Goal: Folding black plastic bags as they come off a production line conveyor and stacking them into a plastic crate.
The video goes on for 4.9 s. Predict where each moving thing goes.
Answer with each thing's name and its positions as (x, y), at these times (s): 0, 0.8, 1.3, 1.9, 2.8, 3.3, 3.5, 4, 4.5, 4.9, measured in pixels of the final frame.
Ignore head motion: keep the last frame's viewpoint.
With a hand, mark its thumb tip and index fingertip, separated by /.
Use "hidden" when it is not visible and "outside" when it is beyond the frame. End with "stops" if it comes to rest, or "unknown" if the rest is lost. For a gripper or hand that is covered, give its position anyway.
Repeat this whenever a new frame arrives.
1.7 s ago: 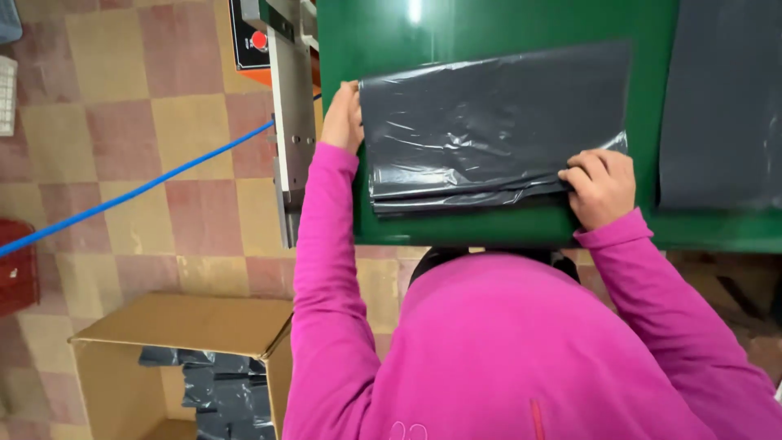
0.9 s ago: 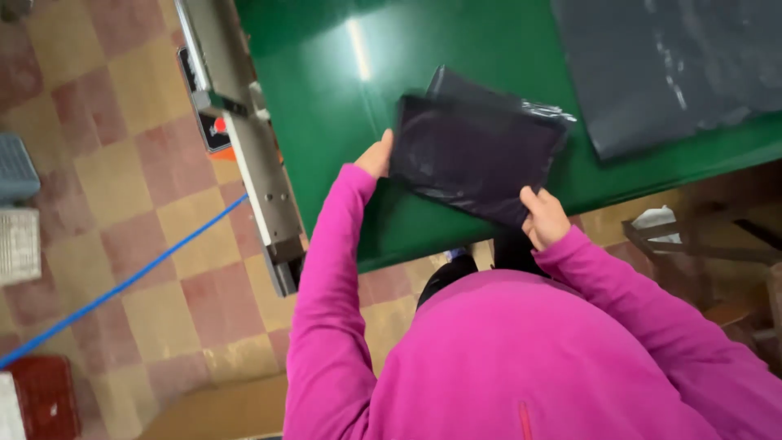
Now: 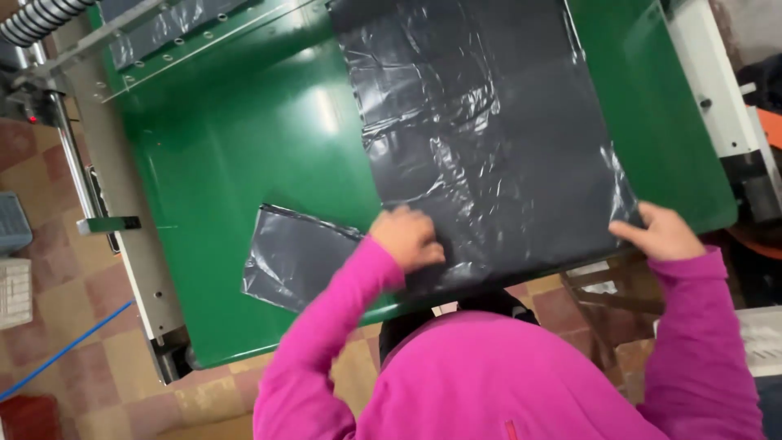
black plastic bag: (299, 257) (299, 257) (299, 257) (299, 257) (299, 257) (299, 257) (299, 257) (299, 257) (299, 257) (336, 266)
black plastic bag: (489, 141) (503, 127) (478, 116) (483, 113) (514, 165) (526, 174) (537, 197) (561, 167) (590, 193) (412, 177)
left hand: (434, 255)/(421, 234) (395, 86)/(389, 77) (377, 25)/(366, 14) (377, 66)/(419, 71) (474, 247)/(467, 244) (513, 271)/(508, 266) (539, 167)/(522, 195) (496, 141)/(477, 140) (443, 225)/(435, 209) (332, 174)/(316, 174)
right hand: (613, 225)/(620, 221) (622, 112)/(628, 101) outside outside (496, 245)/(491, 217) (520, 267)/(515, 234) (559, 256)/(543, 242) (600, 211)/(587, 208) (556, 208)/(560, 195) (422, 207)/(433, 185)

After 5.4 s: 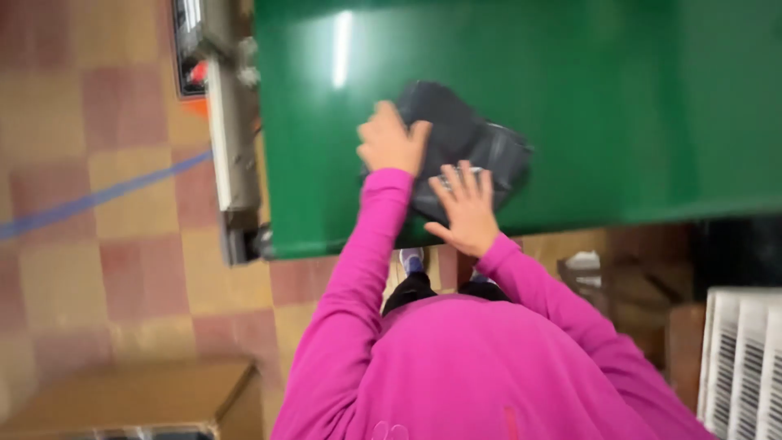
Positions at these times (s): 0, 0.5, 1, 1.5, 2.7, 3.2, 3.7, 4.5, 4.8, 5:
black plastic bag: (522, 263) (619, 325) outside hidden hidden hidden hidden hidden hidden hidden
black plastic bag: (462, 149) (614, 318) outside outside hidden hidden hidden hidden hidden hidden
black plastic bag: hidden hidden hidden hidden (352, 138) (357, 110) (373, 34) (393, 111) (390, 124) (394, 125)
black plastic bag: hidden hidden hidden hidden (635, 124) (626, 70) (620, 49) stops
left hand: (427, 133)/(386, 113) (621, 335)/(661, 327) (717, 432)/(741, 428) (686, 429)/(663, 412) (330, 306)/(328, 288) (313, 155)/(315, 134) (281, 112)/(254, 106) (387, 106)/(366, 68) (370, 81)/(356, 57) (310, 64)/(333, 64)
right hand: (428, 228)/(438, 183) (596, 328)/(622, 296) outside (755, 438)/outside (621, 298)/(622, 277) (757, 77)/(729, 59) (476, 117)/(484, 96) outside outside outside

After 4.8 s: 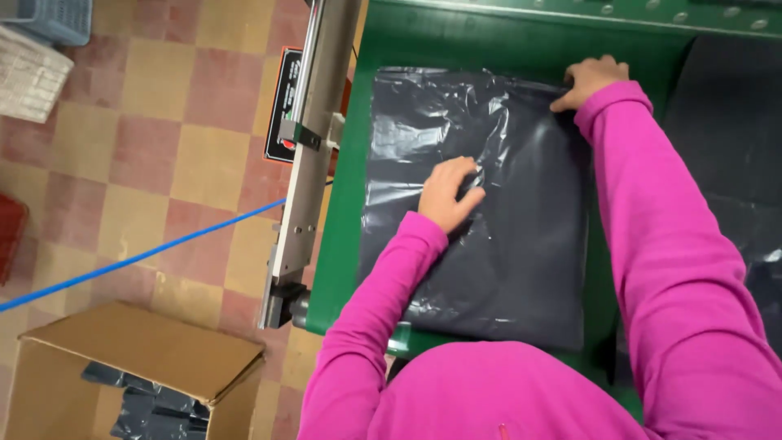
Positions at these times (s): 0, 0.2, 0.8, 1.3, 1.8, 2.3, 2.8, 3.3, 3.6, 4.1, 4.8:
black plastic bag: (477, 208) (480, 212) (509, 290) (535, 309) (510, 289) (400, 220) stops
black plastic bag: (733, 183) (733, 183) (733, 183) (733, 183) (733, 183) (614, 188) (575, 212) (590, 186) (579, 176) (588, 169) (601, 207)
left hand: (479, 194)/(472, 167) (426, 158)/(445, 154) (415, 329)/(397, 287) (489, 348)/(488, 332) (479, 282)/(460, 275) (536, 339)/(517, 329) (570, 184)/(575, 136) (588, 88)/(591, 65) (605, 17)/outside (690, 100)/(673, 77) (573, 145)/(562, 139)
right hand: (553, 116)/(571, 85) (554, 126)/(563, 110) (584, 384)/(574, 363) (508, 398)/(496, 380) (592, 391)/(580, 376) (778, 397)/outside (779, 326)/(761, 334) outside outside (755, 43)/(781, 16) outside/(777, 305)

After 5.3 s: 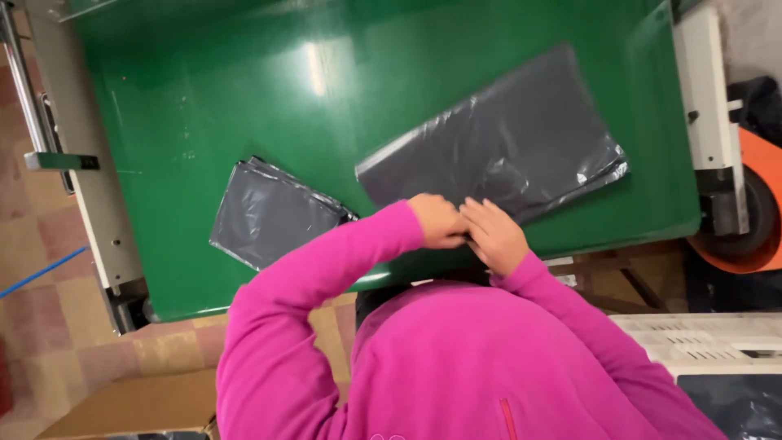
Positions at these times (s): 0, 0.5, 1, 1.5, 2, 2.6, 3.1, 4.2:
black plastic bag: (275, 214) (275, 214) (275, 214) hidden hidden (425, 358) outside hidden
black plastic bag: (495, 144) (540, 139) (574, 166) (360, 203) (350, 211) (468, 379) outside outside
left hand: (459, 234)/(456, 228) (490, 108)/(470, 113) (471, 206)/(465, 193) (301, 178)/(286, 183) (315, 192)/(286, 171) (434, 375)/(459, 374) outside (497, 410)/(496, 393)
right hand: (472, 239)/(464, 214) (578, 197)/(570, 203) (560, 195)/(568, 177) (387, 233)/(409, 206) (328, 295)/(317, 256) (494, 368)/(512, 336) outside (627, 378)/(630, 358)

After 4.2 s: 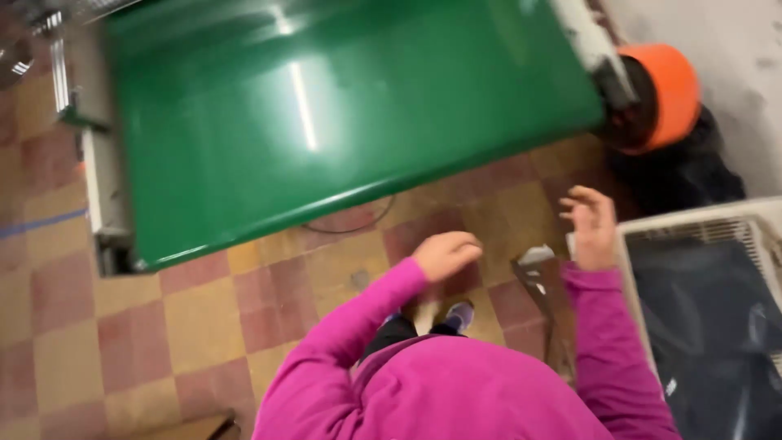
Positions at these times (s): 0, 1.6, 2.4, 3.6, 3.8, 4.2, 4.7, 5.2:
black plastic bag: hidden (262, 91) (283, 15) (290, 73) (304, 90) (317, 97) (322, 110) (336, 132)
left hand: (477, 255)/(477, 251) (223, 160)/(233, 146) (223, 97)/(216, 109) (308, 75)/(293, 46) (303, 67)/(294, 50) (203, 69)/(261, 75) (259, 171)/(241, 139) (282, 125)/(289, 139)

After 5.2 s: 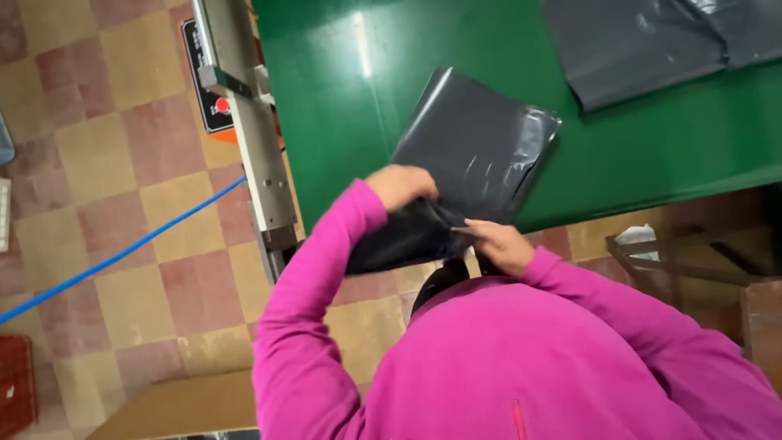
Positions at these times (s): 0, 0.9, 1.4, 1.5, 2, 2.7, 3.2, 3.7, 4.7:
black plastic bag: (464, 171) (330, 178) stops
black plastic bag: (660, 43) outside (548, 70) (556, 64) (544, 40) (507, 36) outside (560, 80) (638, 82)
left hand: (424, 186)/(427, 197) (464, 113)/(429, 95) (466, 205)/(440, 181) (460, 136)/(436, 100) (460, 70)/(463, 63) outside outside (434, 87)/(437, 79) (564, 48)/(573, 84)
right hand: (481, 238)/(466, 233) (673, 38)/(702, 17) (697, 172)/(712, 155) (690, 111)/(709, 71) (587, 21)/outside outside outside (672, 117)/(658, 103) (690, 139)/(674, 119)

